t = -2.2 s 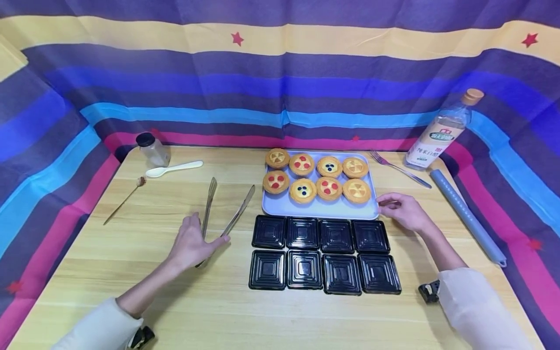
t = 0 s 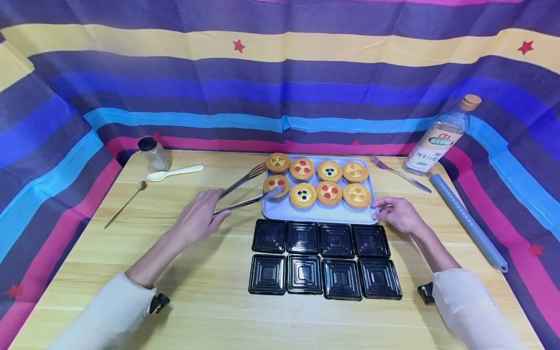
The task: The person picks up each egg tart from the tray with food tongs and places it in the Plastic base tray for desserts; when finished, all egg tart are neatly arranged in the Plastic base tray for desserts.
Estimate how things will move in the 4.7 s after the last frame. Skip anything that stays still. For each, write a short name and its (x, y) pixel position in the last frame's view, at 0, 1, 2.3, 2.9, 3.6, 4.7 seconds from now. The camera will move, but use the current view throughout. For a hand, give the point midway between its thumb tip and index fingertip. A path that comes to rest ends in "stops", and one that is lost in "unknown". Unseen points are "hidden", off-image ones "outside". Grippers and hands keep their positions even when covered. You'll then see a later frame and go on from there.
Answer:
metal food tongs: (233, 197) (238, 193) (225, 234) (225, 240) (225, 237) (257, 200)
egg tart with red berries: (276, 187) (276, 187) (272, 227) (271, 233) stops
left hand: (224, 201) (229, 196) (212, 238) (210, 244) (211, 241) (249, 203)

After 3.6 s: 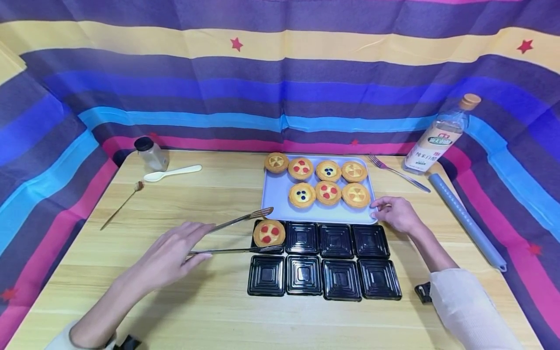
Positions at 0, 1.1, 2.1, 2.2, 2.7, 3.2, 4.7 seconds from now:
metal food tongs: (223, 238) (256, 201) (261, 199) (261, 198) (259, 207) (259, 222) (257, 232)
egg tart with blueberries: (302, 195) (302, 195) (303, 195) (303, 195) (302, 203) (305, 220) (303, 234)
left hand: (209, 242) (247, 203) (252, 202) (251, 203) (248, 211) (247, 225) (246, 235)

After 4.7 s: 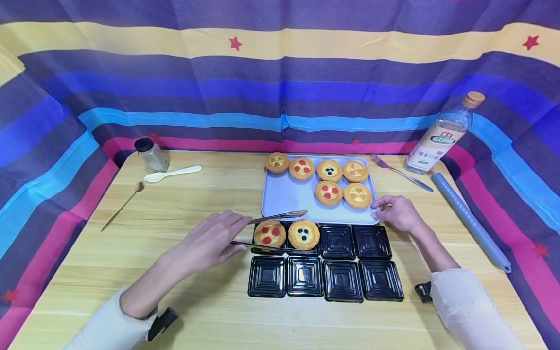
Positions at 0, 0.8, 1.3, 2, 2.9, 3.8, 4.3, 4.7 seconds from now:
metal food tongs: (256, 233) (247, 190) (241, 171) (240, 169) (237, 172) (246, 191) (269, 210) (288, 226)
egg tart with yellow fruit: (277, 162) (277, 162) (277, 162) (277, 162) (274, 165) (290, 184) (318, 205) (339, 227)
left hand: (246, 236) (238, 194) (233, 174) (233, 172) (227, 174) (233, 195) (259, 213) (279, 227)

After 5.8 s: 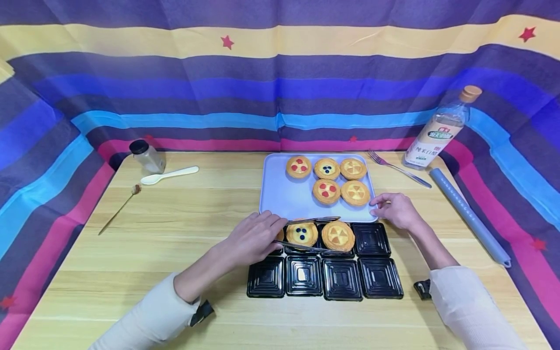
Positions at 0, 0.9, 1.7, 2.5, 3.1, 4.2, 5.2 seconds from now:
metal food tongs: (291, 233) (286, 220) (264, 175) (263, 175) (264, 175) (315, 215) (326, 232)
egg tart with red berries: (298, 166) (298, 166) (298, 166) (298, 169) (303, 168) (367, 217) (374, 236)
left hand: (283, 236) (276, 224) (255, 178) (255, 177) (256, 177) (310, 218) (323, 235)

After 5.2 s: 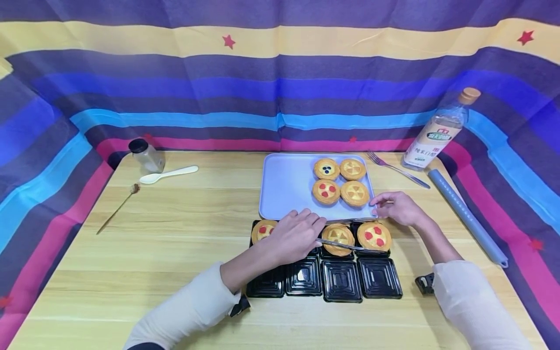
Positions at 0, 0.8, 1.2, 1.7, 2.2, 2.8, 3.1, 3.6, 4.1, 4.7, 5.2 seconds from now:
metal food tongs: (326, 232) (319, 231) (296, 204) (286, 193) (288, 195) (287, 195) (287, 194) (273, 202) (242, 224) (200, 258) (199, 270)
egg tart with red berries: (326, 192) (326, 192) (326, 192) (326, 192) (326, 192) (327, 191) (327, 191) (320, 195) (298, 214) (268, 253) (265, 275)
left hand: (323, 235) (314, 231) (292, 207) (279, 196) (280, 199) (279, 199) (278, 198) (264, 204) (231, 228) (192, 262) (189, 276)

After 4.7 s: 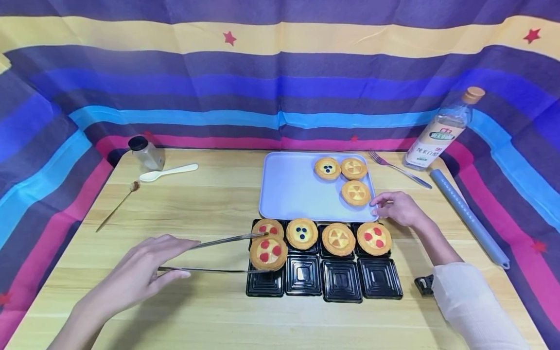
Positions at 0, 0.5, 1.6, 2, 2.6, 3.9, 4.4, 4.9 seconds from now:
metal food tongs: (200, 258) (198, 270) (200, 272) (200, 271) (234, 235) (312, 187) stops
egg tart with red berries: (268, 253) (264, 275) stops
left hand: (191, 261) (188, 275) (190, 277) (192, 275) (227, 238) (305, 192) (311, 192) (311, 190)

